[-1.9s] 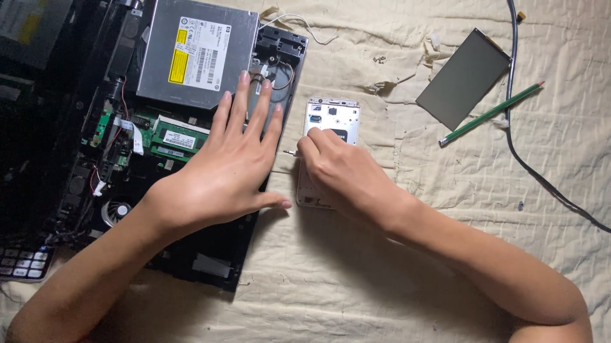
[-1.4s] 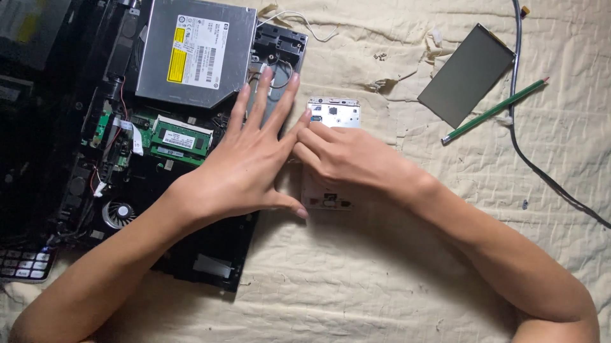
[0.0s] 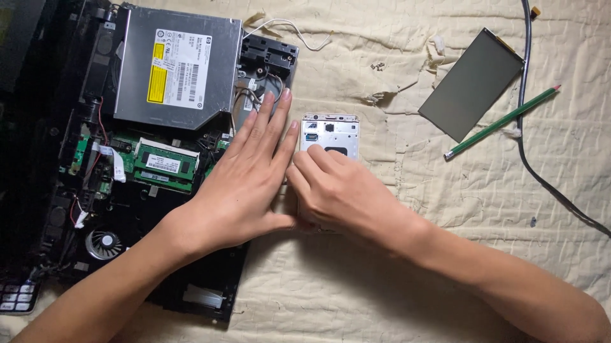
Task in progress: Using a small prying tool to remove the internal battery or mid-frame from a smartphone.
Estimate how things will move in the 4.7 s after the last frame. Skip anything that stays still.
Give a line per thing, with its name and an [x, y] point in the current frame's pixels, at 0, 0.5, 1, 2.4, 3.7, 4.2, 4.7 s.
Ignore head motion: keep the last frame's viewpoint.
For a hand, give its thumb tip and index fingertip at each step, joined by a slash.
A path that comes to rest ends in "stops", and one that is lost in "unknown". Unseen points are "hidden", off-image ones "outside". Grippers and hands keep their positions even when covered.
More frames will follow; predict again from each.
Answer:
small silver screwdriver-like prying tool: hidden hidden [391, 57] [419, 54] hidden hidden hidden
left hand: [307, 222]/[302, 116] [317, 232]/[304, 112] [320, 234]/[304, 112] [318, 236]/[302, 114] [319, 238]/[309, 118] [319, 235]/[310, 120] [317, 233]/[310, 119]
right hand: [294, 178]/[302, 178] [349, 122]/[341, 124] [393, 61]/[402, 63] [386, 66]/[413, 57] [304, 194]/[300, 181] [298, 214]/[315, 209] [299, 221]/[313, 214]

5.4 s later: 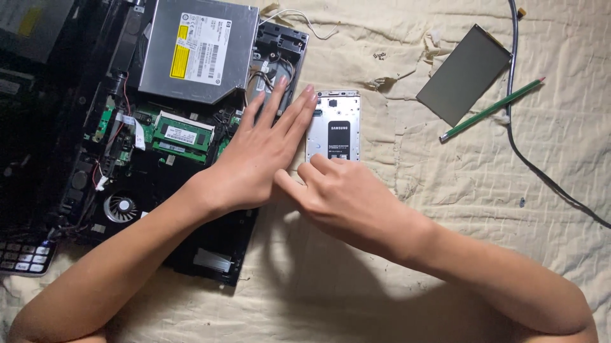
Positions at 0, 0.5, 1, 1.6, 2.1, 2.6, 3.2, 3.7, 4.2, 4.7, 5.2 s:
left hand: [275, 156]/[315, 96] [281, 161]/[315, 96] [304, 183]/[314, 95] [306, 188]/[315, 96] [312, 194]/[317, 96] [317, 204]/[316, 96] [319, 202]/[317, 97] [316, 200]/[316, 96] stops
right hand: [294, 201]/[296, 183] [314, 185]/[294, 187] [296, 188]/[305, 181] [298, 188]/[312, 186] [298, 189]/[316, 185] [304, 191]/[318, 185] [305, 184]/[315, 186] [310, 190]/[318, 187] [307, 190]/[319, 187] [308, 191]/[319, 187] [309, 195]/[315, 187]

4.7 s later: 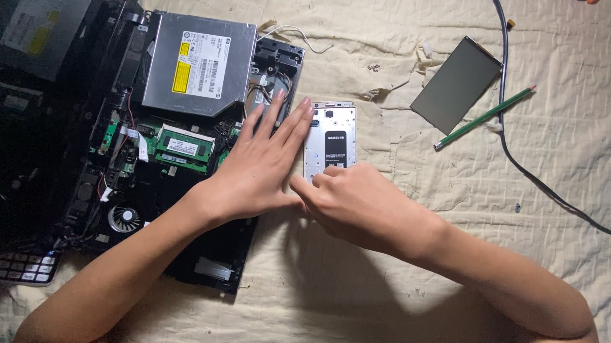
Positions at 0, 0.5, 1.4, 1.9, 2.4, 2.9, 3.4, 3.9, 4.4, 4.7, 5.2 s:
left hand: [314, 207]/[312, 108] [313, 207]/[313, 109] [313, 205]/[312, 108] [309, 206]/[312, 109] [308, 201]/[313, 109] [314, 206]/[313, 110] [308, 199]/[312, 109] [309, 199]/[313, 110] [304, 194]/[312, 110] [312, 202]/[313, 109] [313, 206]/[314, 110]
right hand: [306, 201]/[316, 197] [307, 204]/[312, 197] [307, 201]/[315, 197] [299, 202]/[314, 197] [297, 198]/[314, 196] [296, 199]/[301, 187] [294, 199]/[305, 191] [296, 198]/[303, 192] [296, 198]/[302, 194] [297, 197]/[313, 195] [294, 198]/[316, 193]

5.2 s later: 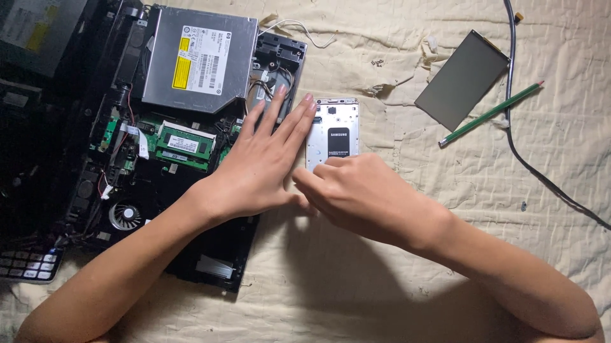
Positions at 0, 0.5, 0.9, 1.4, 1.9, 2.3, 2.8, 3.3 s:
left hand: [314, 203]/[315, 106] [319, 207]/[316, 105] [324, 217]/[316, 103] [324, 208]/[313, 100] [311, 189]/[309, 97] [310, 190]/[310, 98] [300, 176]/[310, 99] [323, 212]/[313, 101]
right hand: [295, 195]/[317, 191] [304, 192]/[304, 177] [317, 173]/[320, 167] [316, 189]/[331, 189] [323, 185]/[320, 193] [324, 184]/[319, 194] [309, 177]/[312, 186] [360, 128]/[351, 127]

